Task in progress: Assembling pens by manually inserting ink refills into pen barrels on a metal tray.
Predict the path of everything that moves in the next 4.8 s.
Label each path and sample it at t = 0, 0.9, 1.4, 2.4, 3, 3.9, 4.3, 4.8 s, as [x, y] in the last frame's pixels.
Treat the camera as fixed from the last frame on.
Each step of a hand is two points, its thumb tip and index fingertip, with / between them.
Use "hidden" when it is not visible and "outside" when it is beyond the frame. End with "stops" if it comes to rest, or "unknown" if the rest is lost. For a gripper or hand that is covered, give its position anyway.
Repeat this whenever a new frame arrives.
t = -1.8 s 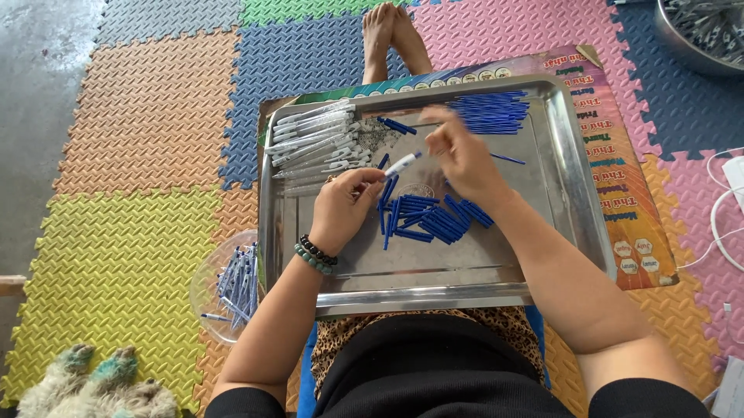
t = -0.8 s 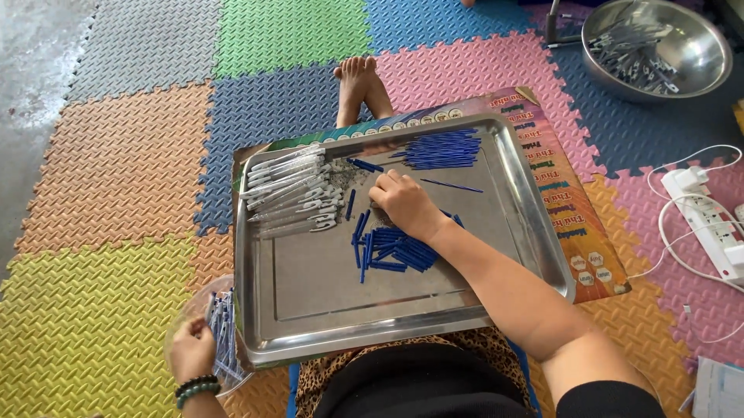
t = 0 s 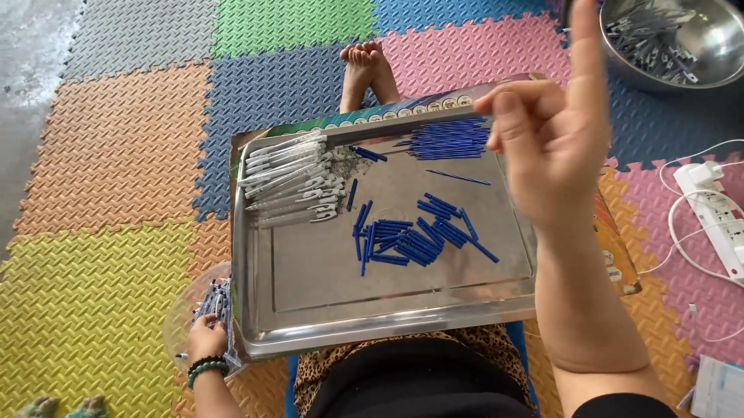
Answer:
white and clear pen barrel: [312, 219] [312, 218] [329, 197] [359, 175] [358, 186] [370, 197] [384, 238] [384, 236]
thin blue ink refill: [458, 178] [458, 178] [458, 178] [444, 173] [400, 166] hidden hidden hidden
left hand: [219, 324]/[217, 318] [294, 225]/[294, 212] [310, 215]/[314, 201] [357, 202]/[356, 183] [353, 207]/[353, 187] [359, 218]/[361, 197] [365, 261]/[379, 245] [370, 253]/[381, 239]
right hand: [495, 92]/[588, 7] [426, 153]/[417, 145] [431, 134]/[435, 129] [452, 172]/[448, 165] [412, 161]/[408, 161] [405, 151]/[395, 118] [480, 95]/[476, 87] [439, 261]/[459, 206]

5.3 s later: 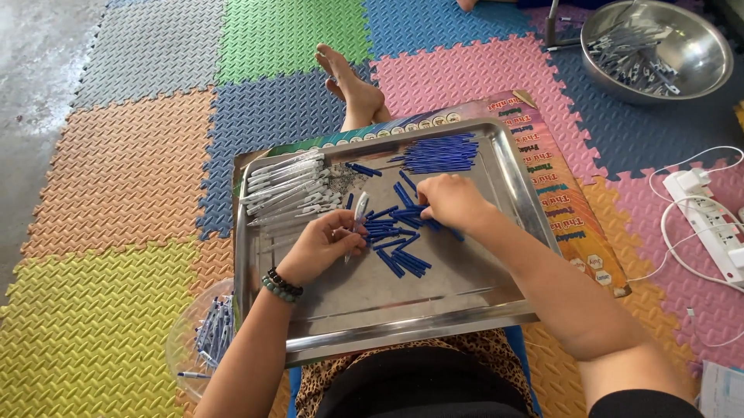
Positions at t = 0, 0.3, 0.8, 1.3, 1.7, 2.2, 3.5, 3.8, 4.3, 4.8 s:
short blue plastic tube: hidden [398, 159] [388, 182] [390, 195] [390, 200] [390, 195] hidden hidden hidden hidden
left hand: [359, 238]/[362, 218] [353, 229]/[353, 213] [352, 224]/[352, 207] [353, 226]/[360, 211] [351, 225]/[358, 212] [352, 222]/[358, 210] [351, 222]/[358, 210] [351, 220]/[357, 209] [346, 221]/[348, 211] [342, 220]/[346, 211]
right hand: [425, 216]/[425, 206] [404, 171]/[402, 166] [398, 186]/[389, 179] [396, 188]/[389, 186] [393, 196]/[388, 193] [399, 174]/[411, 127] [393, 200]/[391, 201] [390, 199]/[391, 200] [395, 191]/[391, 193] [391, 193]/[394, 198]

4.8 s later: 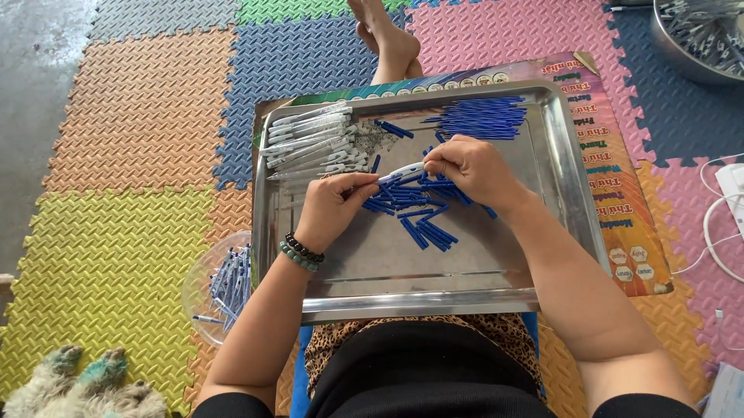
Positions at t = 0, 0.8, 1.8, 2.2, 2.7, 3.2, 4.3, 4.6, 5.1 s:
white and clear pen barrel: hidden hidden [332, 197] [336, 193] [413, 170] [412, 176] [392, 165] [396, 168] [401, 174]
thin blue ink refill: hidden hidden hidden hidden hidden hidden [482, 135] [456, 131] [432, 152]
left hand: [371, 188]/[376, 178] [364, 183]/[370, 172] [283, 203]/[289, 193] [321, 204]/[326, 197] [405, 190]/[411, 173] [404, 194]/[410, 177] [387, 184]/[389, 168] [389, 188]/[392, 170] [392, 192]/[397, 176]
right hand: [426, 163]/[428, 168] [435, 153]/[431, 137] [393, 143]/[398, 142] [423, 150]/[413, 141] [446, 133]/[453, 122] [433, 142]/[436, 134] [484, 131]/[488, 129] [466, 125]/[462, 127] [447, 144]/[441, 144]

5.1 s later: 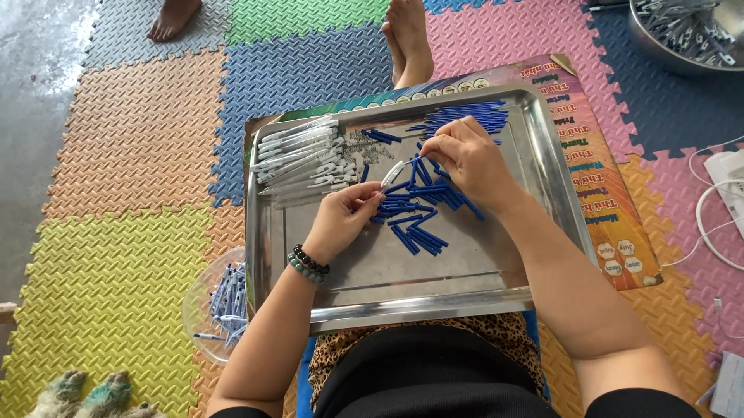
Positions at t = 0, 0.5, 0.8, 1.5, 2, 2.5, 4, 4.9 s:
short blue plastic tube: hidden hidden [424, 157] [427, 142] [411, 153] [405, 148] [407, 155] hidden
right hand: [426, 151]/[421, 152] [407, 159]/[396, 134] [432, 164]/[428, 155] [431, 157]/[424, 127] [420, 166]/[411, 139] [406, 155]/[403, 144] [417, 155]/[414, 150] [419, 165]/[412, 162]

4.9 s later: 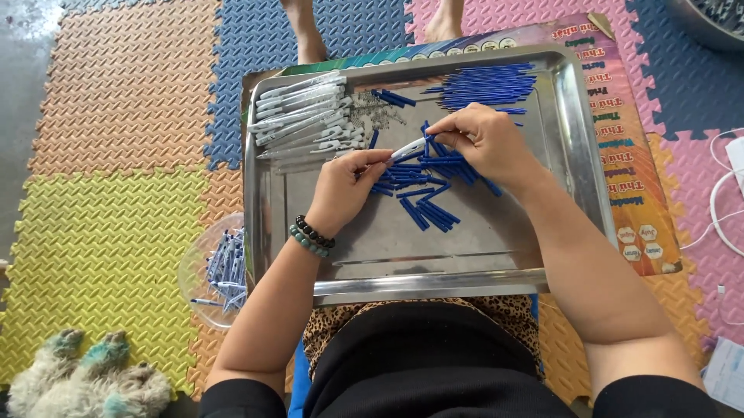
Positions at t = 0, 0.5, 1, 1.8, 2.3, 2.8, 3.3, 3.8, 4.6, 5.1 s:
white and clear pen barrel: [398, 154] [400, 157] [399, 158] [399, 162] [313, 143] hidden hidden hidden hidden hidden
white and clear pen barrel: hidden hidden hidden hidden hidden hidden [325, 158] [387, 155] [390, 162] [376, 161]
thin blue ink refill: hidden hidden hidden hidden hidden [513, 122] [513, 122] [513, 122] [513, 122] [465, 121]
left hand: [379, 167]/[391, 150] [380, 167]/[392, 155] [381, 169]/[392, 157] [381, 174]/[392, 162] [303, 155]/[313, 133] [203, 265]/[202, 267] [312, 161]/[317, 146] [384, 162]/[383, 152] [386, 172]/[388, 160] [373, 170]/[375, 157]
right hand: [438, 136]/[431, 133] [433, 141]/[427, 137] [428, 141]/[430, 150] [431, 146]/[429, 152] [433, 128]/[428, 126] [396, 150]/[402, 149] [418, 151]/[418, 151] [431, 122]/[429, 120] [428, 129]/[424, 126] [466, 122]/[467, 118]

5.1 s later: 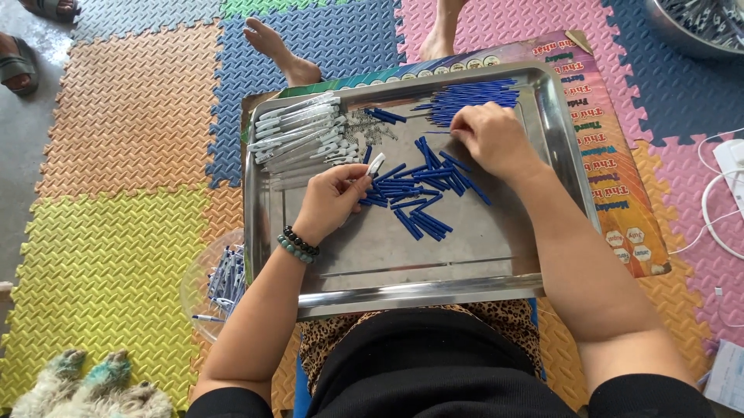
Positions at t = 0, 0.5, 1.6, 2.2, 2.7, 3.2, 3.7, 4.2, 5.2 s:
thin blue ink refill: [449, 132] [403, 156] hidden hidden hidden hidden hidden hidden hidden
short blue plastic tube: hidden hidden hidden [413, 155] [416, 156] [396, 154] [400, 160] [403, 160] [411, 156]
right hand: [454, 134]/[455, 130] [417, 148]/[413, 148] [403, 154]/[391, 140] [422, 160]/[425, 156] [427, 158]/[430, 155] [406, 149]/[407, 147] [410, 152]/[402, 146] [415, 154]/[405, 149] [416, 154]/[413, 154]

